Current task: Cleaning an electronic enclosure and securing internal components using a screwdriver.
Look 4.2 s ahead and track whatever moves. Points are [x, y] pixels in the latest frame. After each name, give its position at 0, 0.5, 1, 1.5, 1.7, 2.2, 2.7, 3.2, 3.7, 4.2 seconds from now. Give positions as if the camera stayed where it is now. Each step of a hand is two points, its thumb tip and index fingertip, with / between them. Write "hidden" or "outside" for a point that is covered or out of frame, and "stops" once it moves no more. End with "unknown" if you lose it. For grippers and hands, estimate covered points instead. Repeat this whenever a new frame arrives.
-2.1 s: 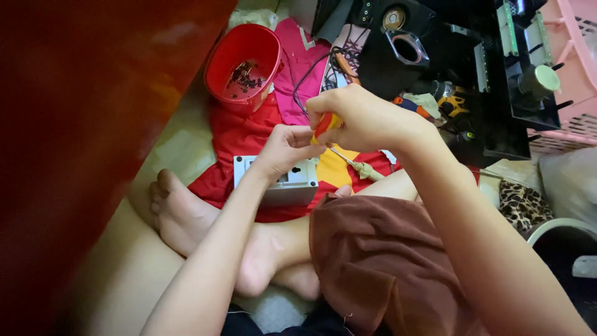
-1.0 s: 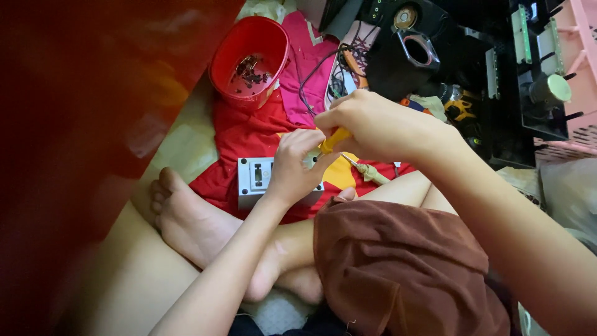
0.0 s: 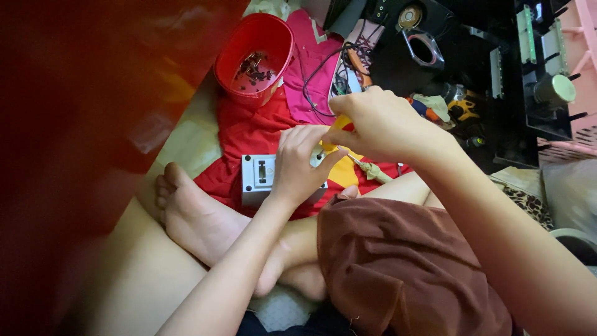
right hand: [329, 138]/[337, 121] [336, 146]/[329, 125] [356, 145]/[333, 135] [332, 138]/[347, 120] [341, 145]/[335, 125] [333, 145]/[331, 132] [341, 141]/[345, 122] [332, 130]/[349, 115] [346, 135]/[343, 116] [338, 122]/[368, 112]

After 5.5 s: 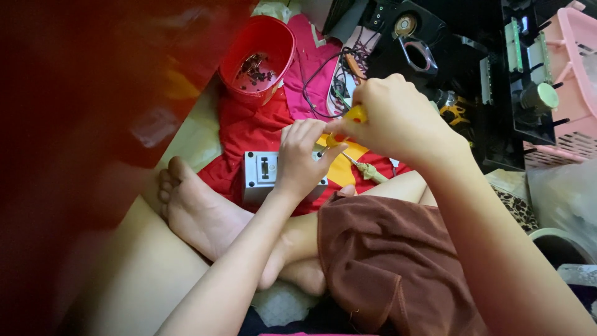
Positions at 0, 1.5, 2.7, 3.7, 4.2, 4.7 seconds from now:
right hand: [341, 133]/[352, 114] [341, 128]/[358, 112] [347, 135]/[340, 122] [351, 132]/[355, 109] [349, 127]/[356, 112] [353, 137]/[352, 123]

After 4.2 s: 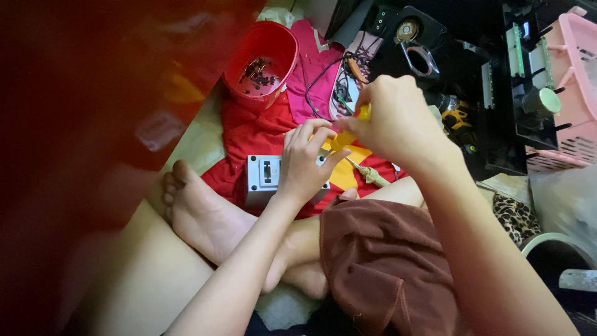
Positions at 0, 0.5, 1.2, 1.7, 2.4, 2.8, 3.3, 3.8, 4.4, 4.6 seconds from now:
yellow and red screwdriver: [341, 139] [345, 137] [340, 138] [355, 131] [281, 153] [256, 144] [249, 156] [252, 149] [251, 162] hidden
left hand: [351, 150]/[338, 139] [352, 151]/[340, 138] [345, 151]/[334, 142] [316, 169]/[300, 128] [247, 178]/[240, 147] [258, 177]/[248, 154] [263, 168]/[250, 172] [254, 165]/[243, 176] [258, 172]/[249, 178] [253, 172]/[251, 176]
right hand: [350, 129]/[357, 115] [354, 140]/[353, 125] [351, 152]/[338, 115] [375, 109]/[379, 103] [271, 135]/[282, 127] [240, 144]/[251, 132] [245, 175]/[242, 158] [240, 163]/[271, 144] [253, 176]/[258, 159] [249, 168]/[267, 158]

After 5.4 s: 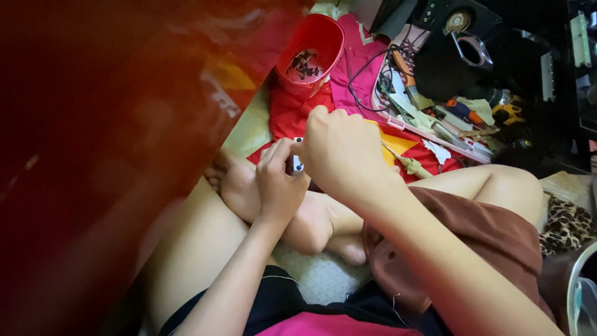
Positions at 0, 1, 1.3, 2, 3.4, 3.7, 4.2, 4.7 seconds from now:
yellow and red screwdriver: hidden [307, 147] [311, 142] [309, 148] [343, 107] [338, 110] [325, 114] [311, 111]
left hand: [309, 159]/[306, 159] [313, 160]/[310, 145] [313, 153]/[308, 150] [311, 158]/[302, 157] [330, 166]/[291, 127] [330, 167]/[291, 128] [329, 163]/[291, 128] [325, 163]/[294, 128]
right hand: [304, 145]/[326, 134] [318, 156]/[317, 144] [306, 144]/[320, 131] [300, 136]/[324, 127] [339, 90]/[354, 92] [335, 93]/[348, 93] [313, 107]/[333, 112] [302, 123]/[312, 109]

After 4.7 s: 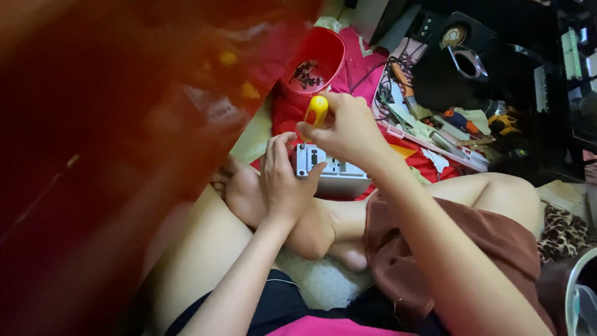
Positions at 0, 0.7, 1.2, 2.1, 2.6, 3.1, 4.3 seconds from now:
yellow and red screwdriver: [312, 119] [307, 130] [305, 144] [305, 140] [305, 137] hidden [310, 140]
left hand: [325, 169]/[296, 135] [316, 145]/[309, 131] [313, 141]/[306, 142] [313, 138]/[304, 136] [310, 142]/[310, 125] [317, 136]/[305, 135] [325, 140]/[310, 136]
right hand: [304, 130]/[313, 117] [308, 138]/[302, 126] [305, 132]/[327, 126] [304, 124]/[326, 122] [318, 138]/[311, 122] [304, 132]/[324, 121] [333, 144]/[314, 137]

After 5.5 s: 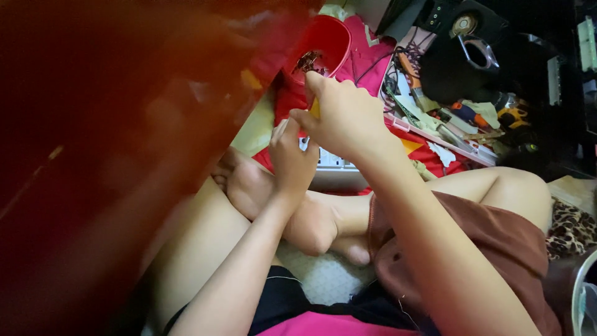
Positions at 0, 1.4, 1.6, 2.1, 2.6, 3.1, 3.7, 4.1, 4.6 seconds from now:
yellow and red screwdriver: [313, 116] hidden hidden hidden [307, 124] [307, 127] [307, 130] [309, 128] [310, 117]
right hand: [301, 119]/[314, 107] [311, 125]/[307, 113] [313, 126]/[312, 112] [314, 121]/[312, 109] [320, 132]/[311, 113] [309, 129]/[315, 122] [317, 132]/[308, 115] [320, 136]/[312, 120] [310, 129]/[324, 108]

